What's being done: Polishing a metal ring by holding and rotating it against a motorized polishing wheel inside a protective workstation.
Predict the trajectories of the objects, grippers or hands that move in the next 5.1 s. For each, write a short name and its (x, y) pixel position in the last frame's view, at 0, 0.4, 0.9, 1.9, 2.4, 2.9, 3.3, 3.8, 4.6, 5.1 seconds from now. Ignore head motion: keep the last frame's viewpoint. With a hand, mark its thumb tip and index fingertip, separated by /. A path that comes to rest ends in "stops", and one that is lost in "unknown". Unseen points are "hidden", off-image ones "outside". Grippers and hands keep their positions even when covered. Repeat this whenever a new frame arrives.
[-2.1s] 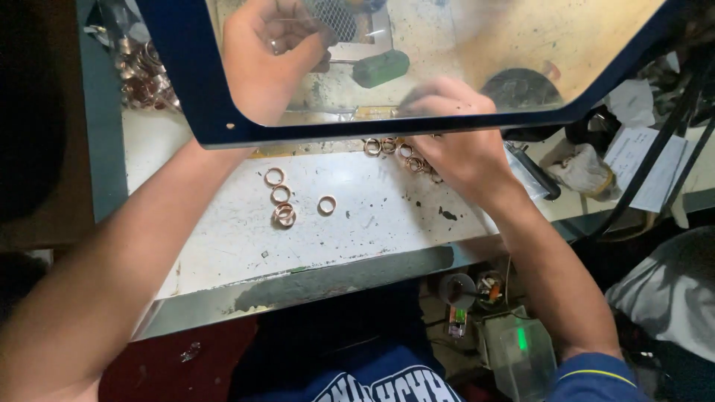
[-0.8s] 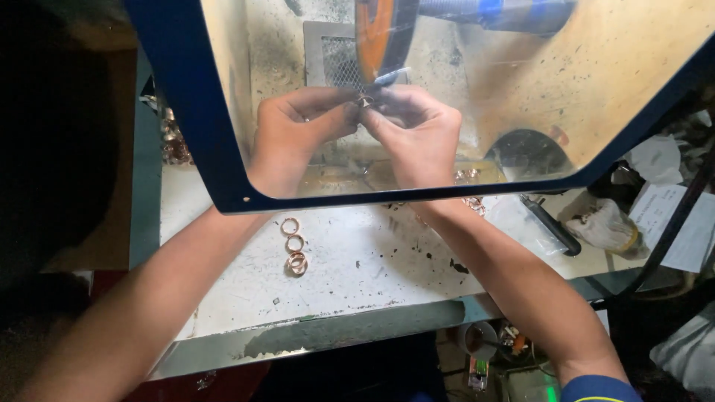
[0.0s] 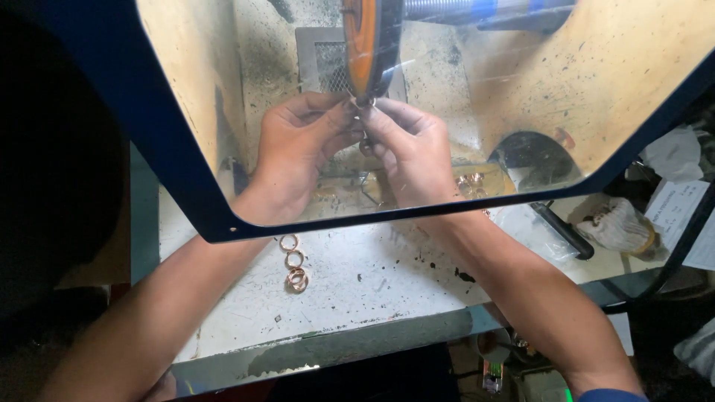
rose gold metal ring: (364, 103) (367, 102) (329, 105) (324, 120) (317, 111) (319, 112) (341, 116) (359, 106) (353, 120) (361, 129)
green polishing compound bar: hidden hidden hidden (358, 130) (351, 131) (382, 106) hidden hidden hidden hidden
left hand: (355, 103)/(350, 98) (361, 103)/(355, 99) (331, 108)/(316, 75) (310, 125)/(303, 88) (306, 122)/(298, 83) (319, 120)/(311, 92) (335, 124)/(326, 100) (370, 109)/(361, 103) (345, 137)/(337, 109) (344, 134)/(354, 116)
right hand: (358, 107)/(356, 96) (362, 106)/(359, 97) (334, 126)/(337, 106) (351, 121)/(383, 74) (348, 118)/(389, 80) (378, 112)/(403, 79) (363, 126)/(360, 111) (364, 114)/(362, 102) (354, 134)/(348, 120) (368, 139)/(361, 124)

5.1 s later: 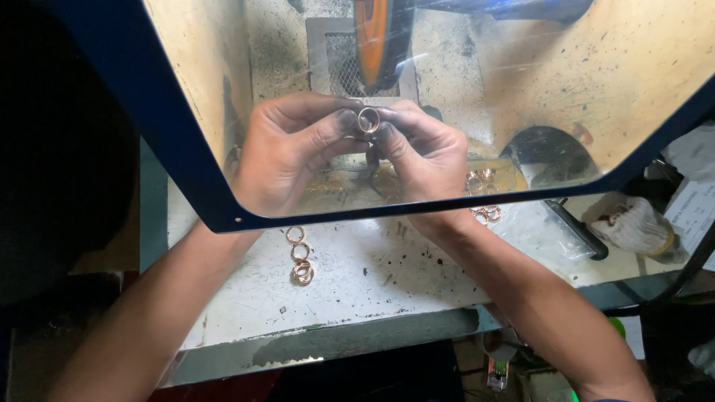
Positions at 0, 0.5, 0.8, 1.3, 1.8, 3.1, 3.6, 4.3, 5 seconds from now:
rose gold metal ring: (369, 119) (374, 102) (373, 93) (365, 94) (362, 111) (376, 101) (365, 96) (375, 112) (367, 119)
left hand: (351, 124)/(361, 106) (358, 108)/(367, 95) (359, 96)/(366, 83) (352, 84)/(361, 74) (343, 121)/(350, 93) (360, 100)/(371, 96) (351, 86)/(352, 77) (364, 124)/(362, 111) (358, 131)/(363, 104)
right hand: (376, 130)/(369, 115) (384, 107)/(369, 107) (384, 106)/(374, 95) (372, 106)/(358, 97) (366, 123)/(359, 111) (379, 112)/(373, 88) (363, 110)/(352, 85) (390, 116)/(374, 111) (369, 137)/(359, 117)

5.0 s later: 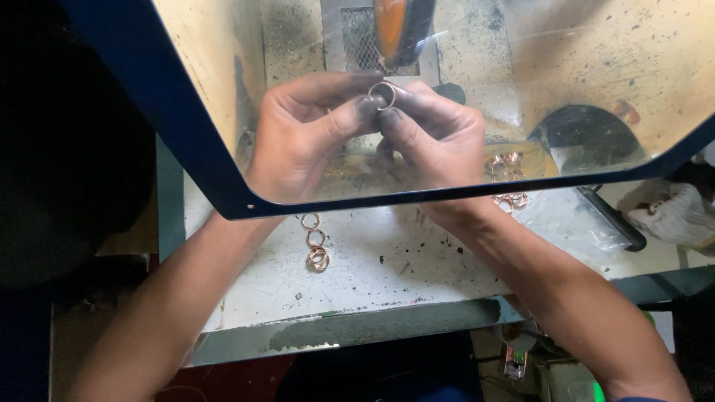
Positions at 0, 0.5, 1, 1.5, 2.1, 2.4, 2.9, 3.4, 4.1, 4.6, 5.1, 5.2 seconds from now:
rose gold metal ring: (382, 96) (389, 107) (393, 91) (384, 72) (379, 68) (389, 96) (395, 100) (393, 72) (391, 73) (394, 74) (392, 74) (384, 72)
left hand: (372, 110)/(378, 79) (371, 117)/(364, 114) (387, 106)/(374, 86) (374, 67)/(369, 64) (369, 71)/(361, 59) (385, 115)/(366, 87) (388, 115)/(382, 91) (396, 78)/(366, 67) (387, 77)/(351, 64) (391, 74)/(354, 65) (391, 78)/(352, 68) (380, 77)/(339, 73)
right hand: (383, 116)/(373, 94) (405, 108)/(391, 103) (411, 91)/(387, 92) (396, 76)/(377, 68) (387, 78)/(371, 76) (392, 115)/(383, 91) (401, 109)/(402, 87) (404, 75)/(402, 69) (397, 81)/(398, 74) (398, 80)/(399, 73) (398, 79)/(398, 73) (389, 77)/(391, 74)

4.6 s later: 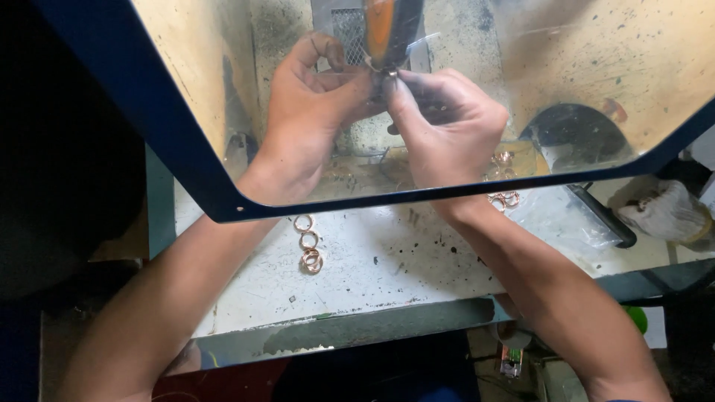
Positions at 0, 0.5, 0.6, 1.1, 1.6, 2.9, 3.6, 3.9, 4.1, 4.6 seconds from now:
rose gold metal ring: (385, 73) (384, 72) (376, 71) (387, 94) (375, 69) (393, 71) (367, 70) (386, 82) (391, 94) (392, 97)
left hand: (383, 73)/(346, 65) (383, 76)/(343, 67) (372, 76)/(331, 72) (369, 106)/(344, 104) (381, 77)/(358, 71) (390, 79)/(351, 75) (359, 72)/(316, 86) (371, 97)/(343, 109) (380, 112)/(356, 117) (383, 107)/(358, 112)
right hand: (390, 79)/(391, 72) (389, 78)/(390, 72) (381, 76)/(383, 73) (394, 104)/(394, 87) (383, 79)/(367, 71) (396, 77)/(383, 79) (366, 68)/(361, 112) (386, 99)/(383, 78) (391, 109)/(387, 85) (390, 105)/(394, 79)

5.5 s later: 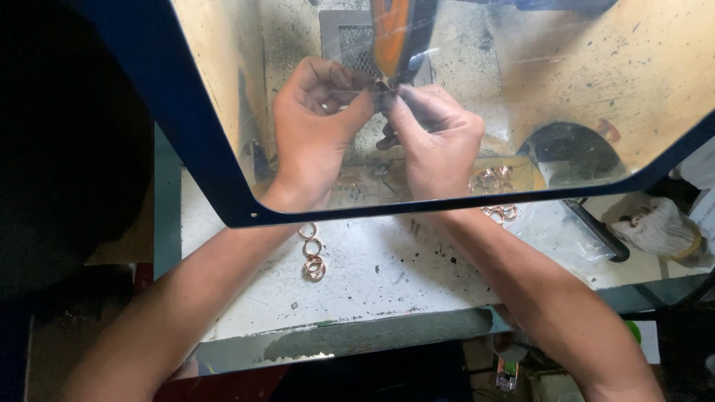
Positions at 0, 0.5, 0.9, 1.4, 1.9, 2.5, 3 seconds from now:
left hand: (379, 91)/(351, 87) (378, 88)/(346, 85) (383, 86)/(352, 88) (383, 89)/(352, 88) (381, 83)/(351, 86) (386, 89)/(364, 86) (389, 90)/(365, 88)

